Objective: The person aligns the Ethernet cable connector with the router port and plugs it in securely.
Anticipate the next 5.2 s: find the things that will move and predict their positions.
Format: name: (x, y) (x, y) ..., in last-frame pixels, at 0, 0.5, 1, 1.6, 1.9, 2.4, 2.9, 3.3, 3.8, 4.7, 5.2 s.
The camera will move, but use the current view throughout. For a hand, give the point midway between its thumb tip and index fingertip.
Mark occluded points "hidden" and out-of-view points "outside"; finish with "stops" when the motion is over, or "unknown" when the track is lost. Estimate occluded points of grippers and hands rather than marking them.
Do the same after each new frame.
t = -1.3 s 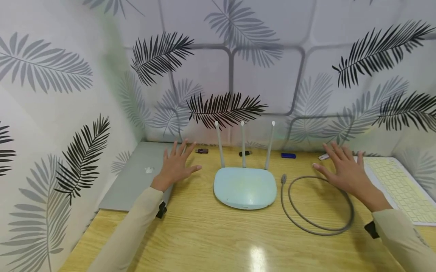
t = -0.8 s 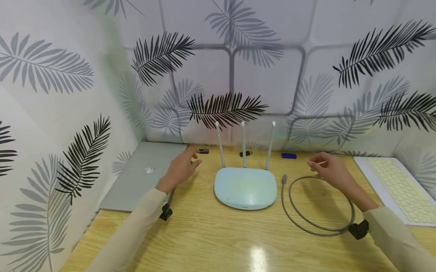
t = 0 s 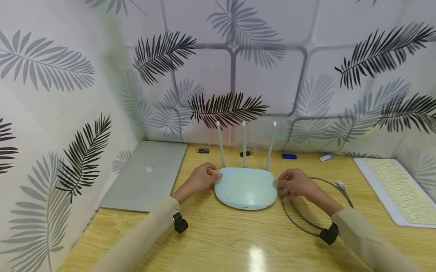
white router with three antennas: (246, 187) (245, 188) (244, 188) (243, 188) (241, 187) (237, 189) (236, 189) (237, 189) (237, 189) (238, 190) (241, 187)
left hand: (221, 169) (223, 172) (224, 166) (230, 162) (233, 159) (238, 160) (237, 160) (231, 158) (239, 207) (229, 208) (222, 193)
right hand: (272, 179) (268, 182) (265, 191) (258, 201) (252, 204) (238, 209) (239, 211) (265, 222) (272, 163) (253, 163) (262, 166)

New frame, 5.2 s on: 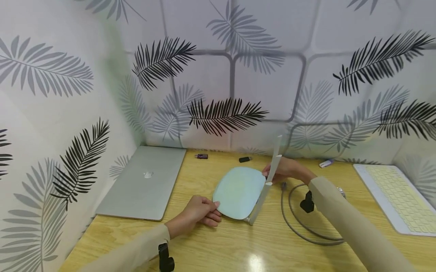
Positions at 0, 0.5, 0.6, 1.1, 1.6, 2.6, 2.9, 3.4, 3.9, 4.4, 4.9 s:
white router with three antennas: (240, 193) (239, 182) (239, 181) (240, 180) stops
gray Ethernet cable: (320, 217) (320, 217) (320, 217) (320, 217) (320, 217) (322, 218) (325, 217) (327, 219) (317, 228) stops
left hand: (220, 199) (215, 175) (216, 172) (218, 168) (220, 167) (226, 167) (226, 167) (226, 167) (226, 167) (221, 175) (225, 177)
right hand: (261, 171) (265, 180) (264, 181) (264, 183) (265, 185) (282, 188) (281, 190) (279, 193) (267, 205) stops

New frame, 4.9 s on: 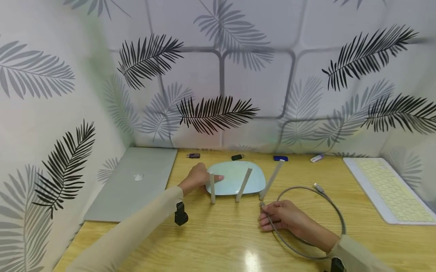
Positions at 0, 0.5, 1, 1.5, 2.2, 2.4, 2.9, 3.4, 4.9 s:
gray Ethernet cable: (309, 223) (309, 223) (309, 223) (306, 223) (295, 226) (290, 227) (279, 226) (274, 226) (273, 226)
right hand: (258, 205) (258, 205) (259, 205) (255, 205) (245, 208) (241, 206) (233, 200) (231, 197) (232, 195)

